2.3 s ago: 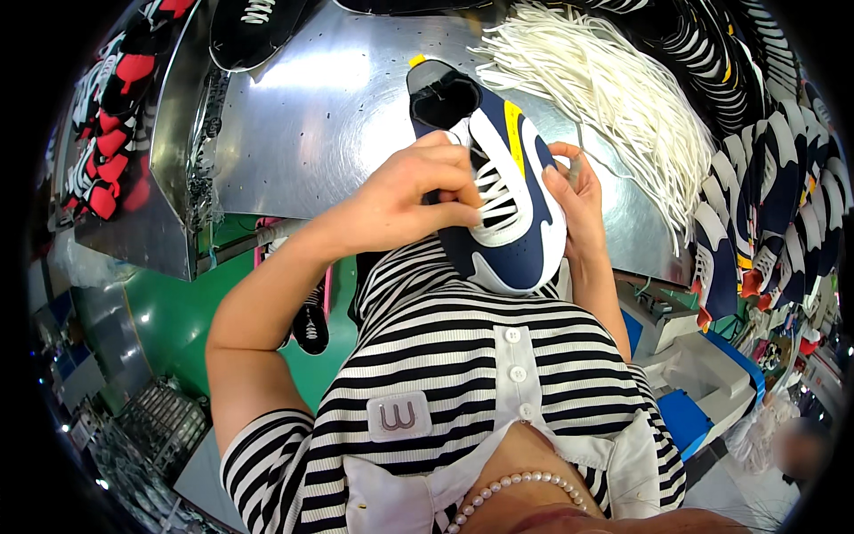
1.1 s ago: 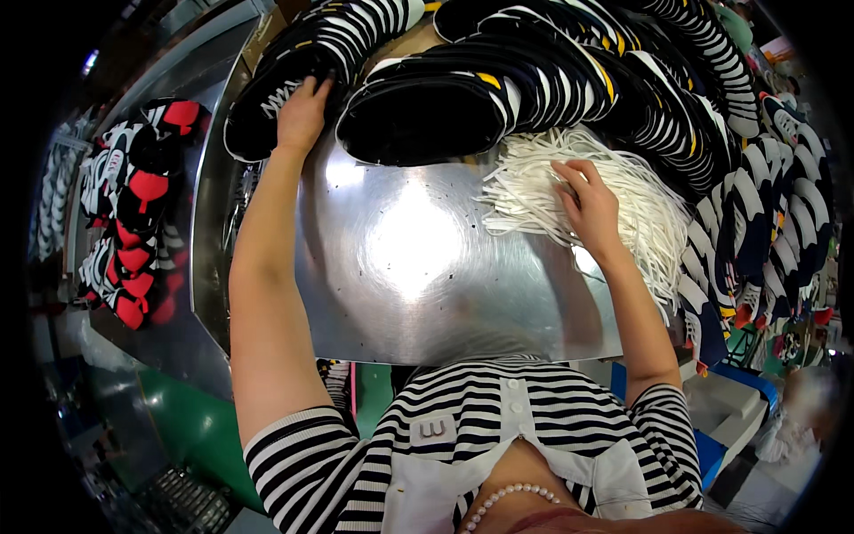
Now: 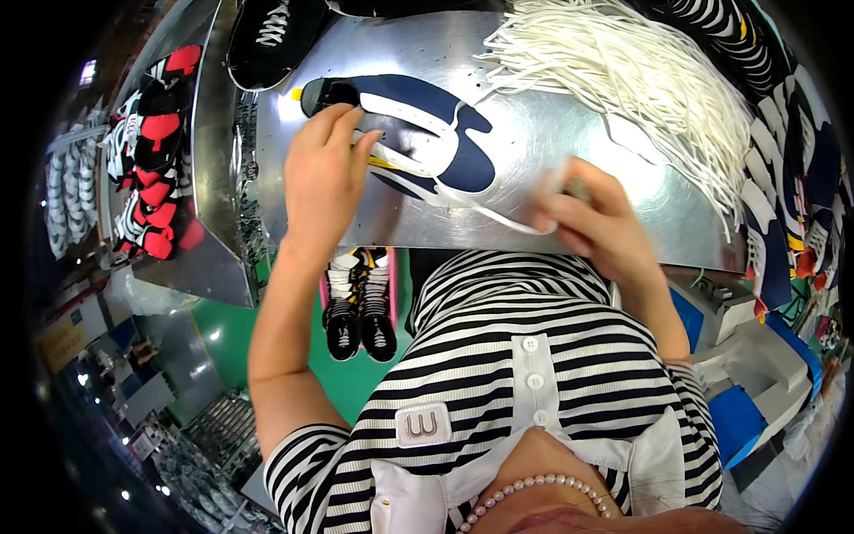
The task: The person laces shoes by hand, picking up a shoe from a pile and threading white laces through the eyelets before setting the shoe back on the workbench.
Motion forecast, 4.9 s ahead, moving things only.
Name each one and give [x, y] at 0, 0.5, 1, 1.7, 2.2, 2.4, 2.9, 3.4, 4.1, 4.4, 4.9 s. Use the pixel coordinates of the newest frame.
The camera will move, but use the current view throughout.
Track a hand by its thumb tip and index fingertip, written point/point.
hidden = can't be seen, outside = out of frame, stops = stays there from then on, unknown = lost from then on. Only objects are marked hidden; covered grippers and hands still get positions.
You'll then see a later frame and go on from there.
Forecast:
navy and white shoe upper: [407, 133] [416, 161] [411, 137] [421, 141] [428, 183] [427, 156] [433, 132] [330, 93] [452, 138] [462, 140] [477, 143]
white shoelace: [480, 210] [482, 154] [469, 128] [474, 155] [546, 102] [476, 165] [506, 158] [449, 111] [519, 165] stops
small lacing awl: [560, 187] [496, 119] [501, 145] [523, 140] [537, 107] [542, 96] [553, 69] [550, 212] [541, 109] hidden hidden
left hand: [372, 130]/[365, 118] [436, 108]/[466, 127] [449, 128]/[467, 136] [457, 132]/[468, 133] [488, 163]/[492, 136] [460, 153]/[472, 151] [463, 178]/[452, 154] [336, 101]/[324, 90] [497, 151]/[484, 130] [502, 141]/[481, 145] [505, 159]/[494, 145]
right hand: [545, 205]/[542, 206] [469, 121]/[465, 127] [465, 149]/[475, 153] [495, 140]/[495, 133] [495, 142]/[501, 123] [515, 151]/[520, 135] [516, 87]/[528, 71] [530, 216]/[533, 213] [510, 114]/[513, 106] [530, 118]/[530, 110] [530, 163]/[535, 152]

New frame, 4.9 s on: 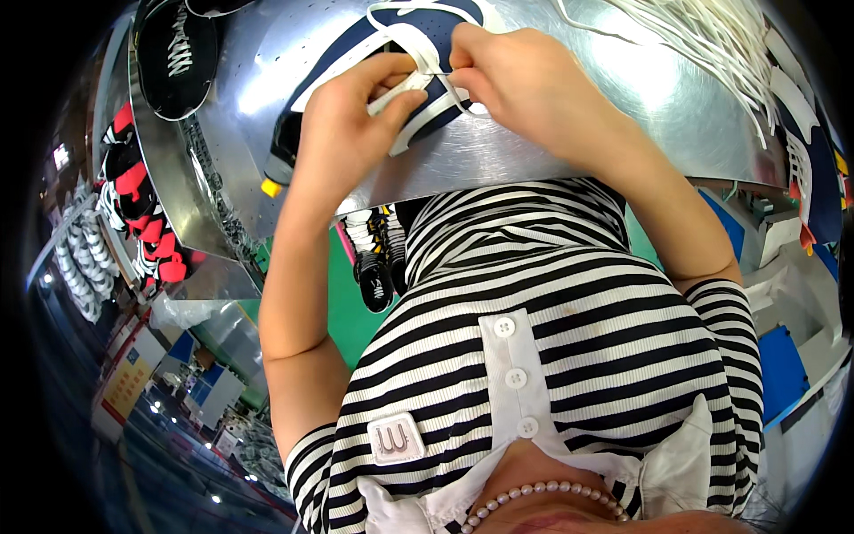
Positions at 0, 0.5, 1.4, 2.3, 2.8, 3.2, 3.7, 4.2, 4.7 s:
navy and white shoe upper: [387, 80] [359, 86] [359, 84] [373, 72] [345, 86] [360, 101] [355, 95] [354, 104] [359, 112]
white shoelace: [447, 83] [481, 81] [445, 119] [304, 104] [401, 70] [429, 93] [418, 111] [425, 119] [429, 131]
small lacing awl: hidden hidden [507, 16] [527, 16] [453, 19] [441, 41] [423, 64] [452, 80] [458, 88]
left hand: [424, 87]/[412, 73] [395, 125]/[407, 105] [383, 88]/[389, 85] [235, 175]/[228, 166] [364, 53]/[345, 40] [367, 50]/[405, 83] [385, 81]/[381, 87] [392, 92]/[385, 92] [401, 114]/[394, 99]
right hand: [463, 79]/[467, 64] outside [448, 39]/[469, 15] [475, 27]/[509, 7] [400, 56]/[400, 50] [402, 63]/[411, 27] [400, 83]/[404, 49] [421, 89]/[428, 72] [437, 102]/[436, 85]

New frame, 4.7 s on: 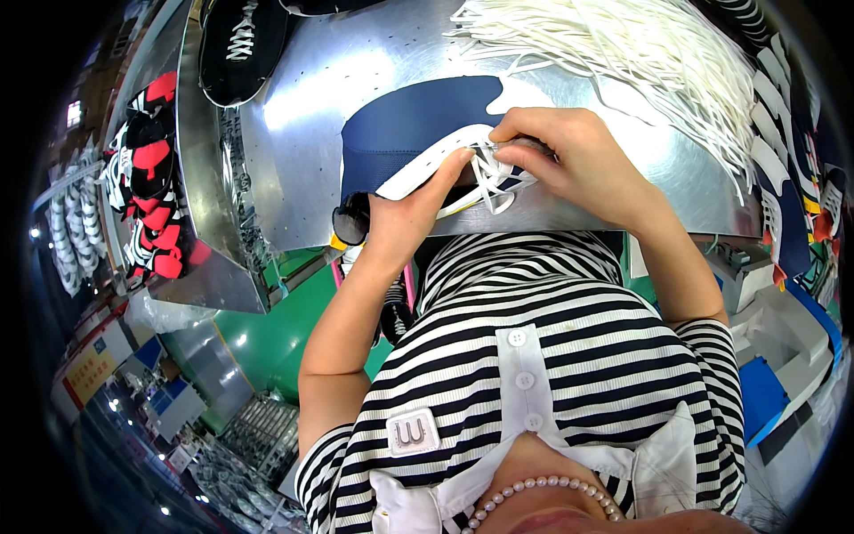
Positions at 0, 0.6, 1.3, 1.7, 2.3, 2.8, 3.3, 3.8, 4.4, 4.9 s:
navy and white shoe upper: [430, 147] [432, 151] [441, 150] [441, 159] [435, 143] [444, 138] [444, 149] [437, 156] [428, 166] [426, 159]
white shoelace: [490, 176] [489, 179] [508, 169] [494, 168] [482, 149] [483, 148] [482, 153] [475, 178] [471, 160] [467, 162]
small lacing awl: [523, 146] [525, 150] [485, 95] [495, 95] [512, 96] [500, 175] [535, 145] [491, 156] [472, 116] [493, 148]
left hand: [467, 157]/[460, 143] [456, 157]/[461, 154] [475, 155]/[470, 147] [458, 162]/[458, 158] [454, 174]/[447, 164] [460, 171]/[443, 158] [470, 187]/[451, 177] [472, 199]/[452, 188] [455, 157]/[413, 126] [440, 156]/[418, 137]
right hand: [505, 154]/[505, 139] [503, 157]/[505, 146] [485, 109]/[484, 101] [470, 107]/[474, 95] [503, 108]/[496, 92] [495, 180]/[501, 170] [513, 167]/[511, 149] [471, 173]/[459, 157] [450, 131]/[445, 126] [475, 154]/[478, 139]

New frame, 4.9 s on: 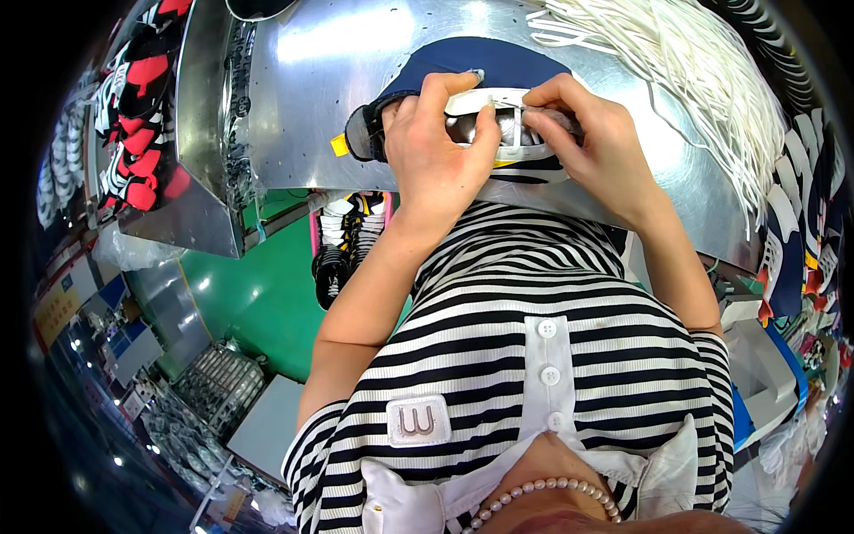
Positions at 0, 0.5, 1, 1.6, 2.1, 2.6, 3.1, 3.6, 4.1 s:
navy and white shoe upper: [470, 112] [477, 92] [494, 76] [495, 59] [500, 57] [483, 71] [489, 69] [494, 72] [496, 96]
white shoelace: [514, 127] [515, 109] [534, 75] [537, 82] [539, 83] [538, 76] [542, 74] [548, 80] [533, 88]
small lacing awl: [550, 119] [560, 100] [604, 105] [576, 109] [577, 131] [595, 94] [587, 71] [559, 127] hidden
left hand: [485, 113]/[467, 87] [473, 98]/[460, 70] [507, 133]/[486, 80] [526, 113]/[524, 98] [521, 101]/[523, 86] [498, 93]/[499, 78] [521, 105]/[497, 87] [526, 119]/[503, 98] [521, 141]/[513, 126]
right hand: [529, 120]/[536, 105] [539, 113]/[555, 98] [570, 118]/[576, 104] [543, 106]/[535, 117] [536, 130]/[544, 125] [551, 103]/[550, 100] [570, 77]/[576, 61] [552, 131]/[561, 129] [530, 131]/[545, 124]

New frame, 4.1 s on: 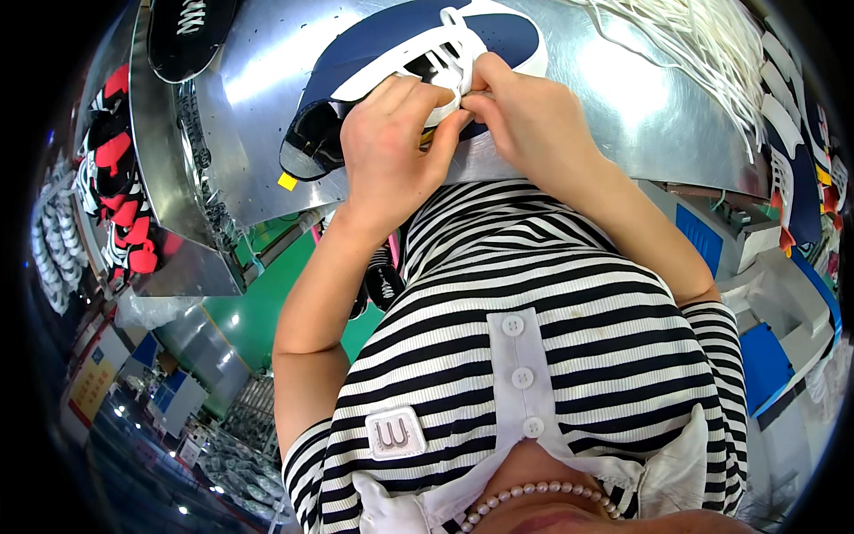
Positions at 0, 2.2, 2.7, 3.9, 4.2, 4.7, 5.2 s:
navy and white shoe upper: [416, 77] [444, 82] [400, 101] [405, 96] [412, 93] [404, 94] [429, 74]
white shoelace: [454, 56] [504, 78] [444, 84] [443, 118] [460, 99] [449, 96] [433, 71]
small lacing awl: hidden hidden [463, 26] [488, 36] [494, 38] [491, 47] [461, 204]
left hand: [459, 115]/[443, 102] [461, 130]/[463, 109] [432, 96]/[369, 66] [419, 101]/[406, 70] [422, 97]/[388, 63] [424, 104]/[398, 60] [406, 46]/[397, 33]
right hand: [466, 102]/[481, 89] outside [422, 50]/[426, 36] [435, 93]/[436, 75] [467, 51]/[462, 34] [460, 63]/[445, 43] [434, 185]/[422, 178]

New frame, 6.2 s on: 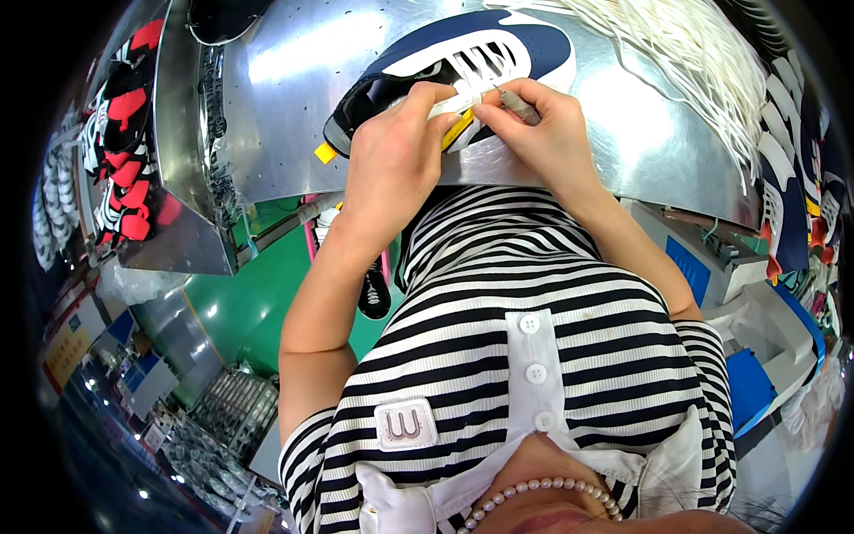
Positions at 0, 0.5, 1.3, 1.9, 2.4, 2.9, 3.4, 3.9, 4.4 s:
navy and white shoe upper: [451, 80] [451, 78] [460, 87] [461, 93] [462, 91] [456, 85] [464, 72] [436, 16] [383, 60]
white shoelace: [480, 73] [485, 77] [500, 86] [496, 88] [498, 85] [492, 90] [510, 74] [416, 43] [441, 53]
small lacing awl: [516, 105] [525, 113] [581, 102] [515, 51] [550, 80] [534, 115] [590, 24] [539, 24] [494, 27]
left hand: [455, 115]/[448, 97] [471, 114]/[450, 95] [479, 132]/[477, 109] [482, 127]/[458, 106] [480, 125]/[461, 94] [483, 129]/[474, 108] [428, 122]/[387, 89] [410, 65]/[384, 51] [376, 23]/[379, 29]
right hand: [482, 110]/[488, 110] [495, 109]/[506, 101] [549, 97]/[553, 90] [513, 60]/[513, 52] [528, 95]/[519, 76] [535, 122]/[523, 108] [563, 29]/[559, 22] [452, 63]/[444, 71] [481, 25]/[476, 20]

